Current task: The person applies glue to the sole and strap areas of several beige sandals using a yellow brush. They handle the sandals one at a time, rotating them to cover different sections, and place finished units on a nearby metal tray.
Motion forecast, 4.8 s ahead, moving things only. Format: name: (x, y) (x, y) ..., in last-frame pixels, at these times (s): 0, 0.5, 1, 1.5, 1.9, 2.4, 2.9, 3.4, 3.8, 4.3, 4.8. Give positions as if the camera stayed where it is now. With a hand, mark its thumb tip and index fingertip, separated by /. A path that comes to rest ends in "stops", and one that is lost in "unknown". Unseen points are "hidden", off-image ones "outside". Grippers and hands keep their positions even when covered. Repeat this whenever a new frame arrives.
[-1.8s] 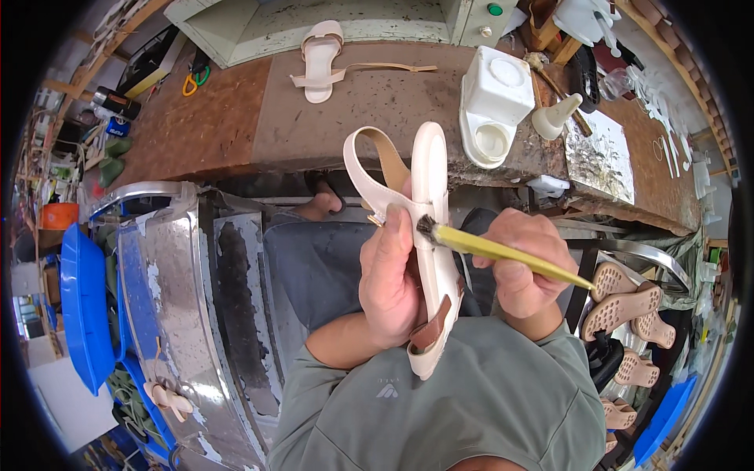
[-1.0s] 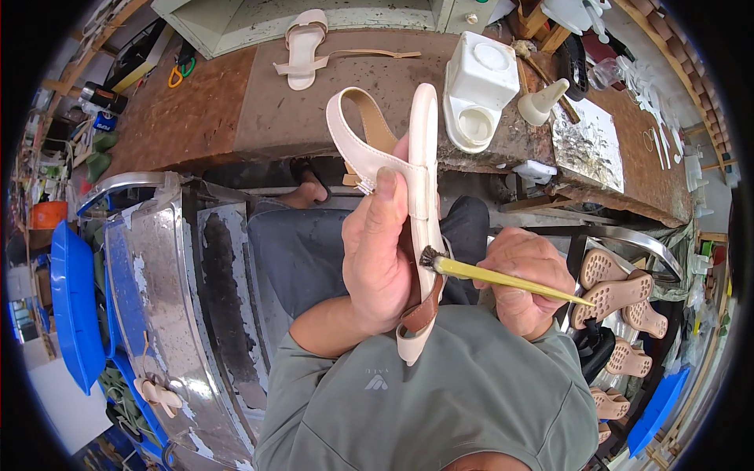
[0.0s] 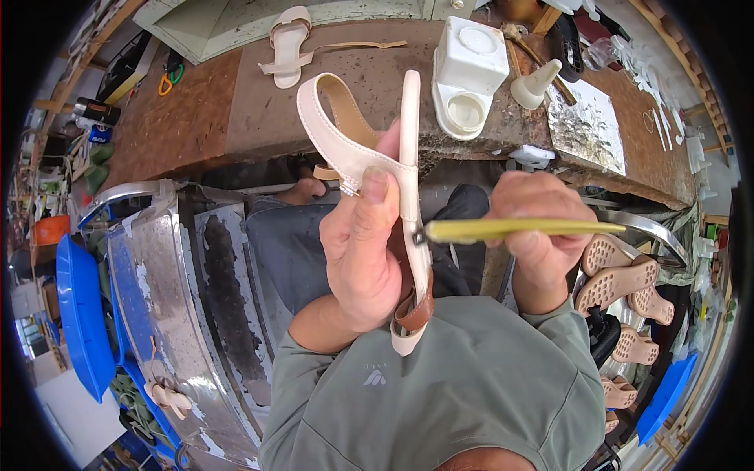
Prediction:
beige sandal with brown strap: (409, 210) (404, 206) (396, 220) (306, 137) (338, 174) (296, 214) (280, 197) (307, 132) (336, 123) (344, 133) (364, 166)
yellow glue brush: (518, 228) (509, 249) (505, 164) (446, 194) (473, 184) (487, 190) (506, 302) (550, 140) (488, 123) (502, 132) (486, 200)
left hand: (342, 176)/(383, 135) (341, 180)/(389, 149) (323, 195)/(396, 158) (225, 141)/(254, 90) (382, 242)/(393, 215) (396, 255)/(390, 242) (390, 234)/(388, 217) (346, 148)/(352, 146) (361, 134)/(369, 127) (354, 161)/(362, 140) (372, 239)/(400, 234)
right hand: (506, 239)/(505, 217) (498, 261)/(501, 236) (491, 169)/(496, 142) (435, 169)/(416, 185) (457, 175)/(436, 172) (489, 211)/(479, 172) (505, 317)/(509, 301) (561, 134)/(552, 128) (483, 123)/(482, 118) (496, 127)/(493, 126) (478, 210)/(481, 186)

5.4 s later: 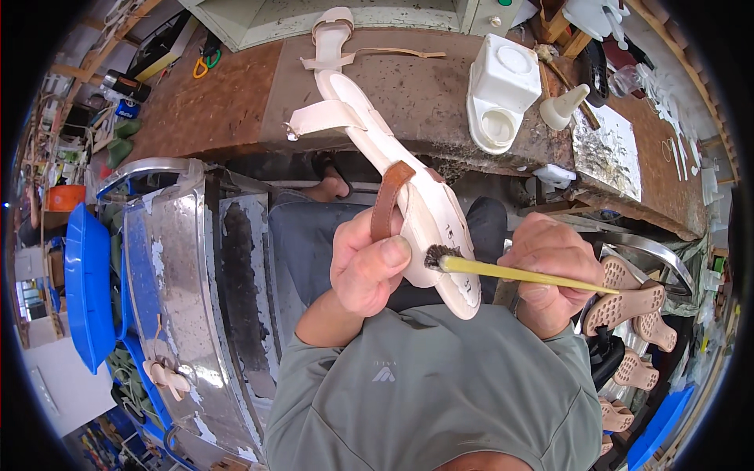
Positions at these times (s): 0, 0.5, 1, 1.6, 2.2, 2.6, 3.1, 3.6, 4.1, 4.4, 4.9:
beige sandal with brown strap: (398, 188) (399, 191) (383, 184) (378, 180) (345, 174) (350, 186) (378, 202) (369, 206) (391, 218) (407, 222) (414, 219)
yellow glue brush: (518, 273) (519, 293) (516, 253) (542, 208) (547, 281) (562, 168) (499, 162) (546, 184) (480, 288) (516, 325) (546, 313)
left hand: (391, 249)/(429, 192) (391, 238)/(430, 193) (411, 291)/(403, 290) (419, 301)/(412, 299) (425, 260)/(414, 245) (303, 241)/(352, 178) (311, 201)/(325, 176) (377, 243)/(380, 220) (411, 263)/(420, 228) (395, 264)/(414, 232) (374, 272)/(379, 243)
right hand: (515, 290)/(523, 265) (513, 313)/(523, 287) (522, 264)/(524, 244) (546, 213)/(538, 192) (548, 291)/(546, 277) (582, 145)/(569, 148) (485, 121)/(477, 149) (571, 144)/(537, 157) (481, 306)/(480, 294) (510, 328)/(520, 310) (545, 323)/(545, 316)

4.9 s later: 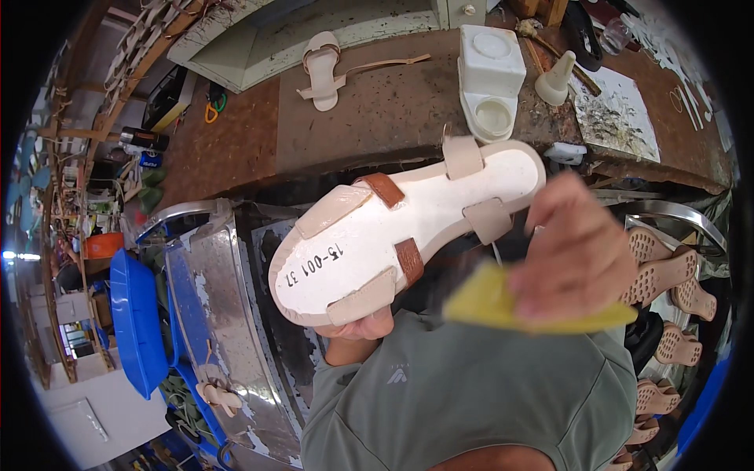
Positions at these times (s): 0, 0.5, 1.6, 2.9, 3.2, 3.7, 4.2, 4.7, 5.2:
beige sandal with brown strap: (403, 227) (393, 225) (343, 222) (363, 155) (393, 156) (413, 149) (427, 157) (414, 179) (408, 182)
yellow glue brush: (528, 304) (517, 280) (538, 288) (497, 186) (514, 125) (520, 124) (499, 164) (507, 217) (514, 253)
left hand: (376, 280)/(369, 255) (381, 281)/(375, 255) (358, 256)/(346, 232) (393, 186)/(402, 171) (394, 187)/(416, 178) (413, 185)/(442, 183) (433, 225)/(467, 235) (426, 275)/(449, 274) (415, 282)/(438, 280)
right hand: (529, 314)/(526, 307) (509, 297)/(503, 284) (542, 312)/(535, 275) (488, 148)/(475, 169) (507, 126)/(504, 120) (511, 125)/(508, 125) (483, 170)/(490, 150) (492, 225)/(498, 205) (504, 264)/(508, 243)

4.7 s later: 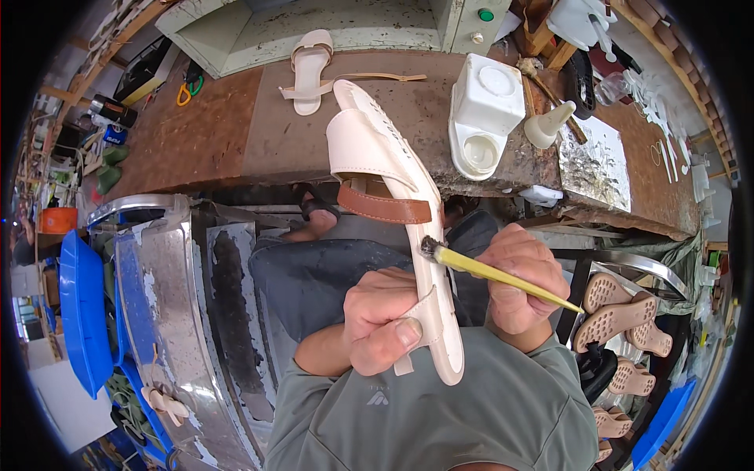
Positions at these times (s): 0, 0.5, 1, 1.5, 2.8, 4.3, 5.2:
beige sandal with brown strap: (412, 224) (405, 227) (402, 237) (409, 252) (413, 256) (362, 265) (358, 142)
yellow glue brush: (501, 276) (505, 312) (512, 358) (529, 295) (524, 286) (484, 207) (469, 264)
left hand: (421, 335)/(433, 324) (404, 337)/(421, 330) (404, 354)/(420, 344) (413, 373)/(407, 368) (413, 370)/(413, 369) (361, 383)/(391, 367) (328, 248)/(315, 240)
right hand: (483, 280)/(496, 264) (492, 321)/(501, 304) (498, 365)/(504, 352) (507, 301)/(525, 283) (515, 305)/(525, 277) (495, 201)/(465, 190) (453, 241)/(444, 256)

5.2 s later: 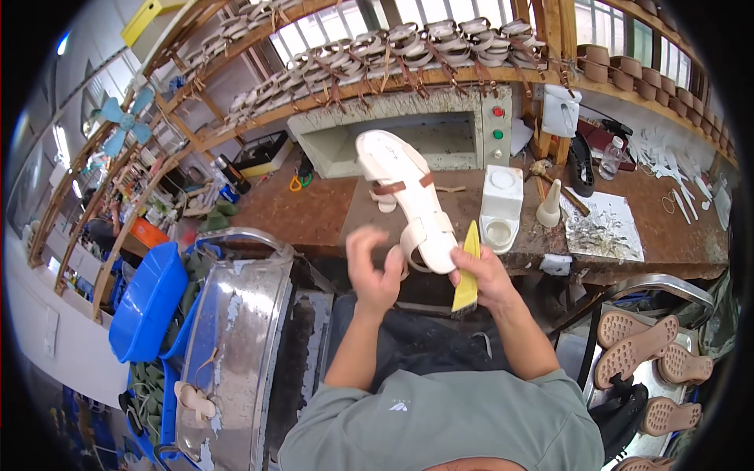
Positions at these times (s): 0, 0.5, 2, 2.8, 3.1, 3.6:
beige sandal with brown strap: (408, 200) (395, 187) hidden hidden hidden hidden
yellow glue brush: (468, 268) (460, 266) (512, 157) (500, 240) (411, 233) (431, 245)
beige sandal with long loose strap: (384, 198) (384, 198) (384, 198) (407, 196) (416, 316) (436, 336)
left hand: (390, 247)/(385, 240) (405, 245)/(411, 247) (357, 205)/(355, 200) (388, 193)/(386, 193) (402, 263)/(408, 267) (413, 297)/(446, 296)
right hand: (455, 251)/(453, 265) (446, 260)/(446, 270) (514, 143)/(506, 151) (501, 239)/(491, 231) (408, 241)/(403, 220) (425, 249)/(424, 232)

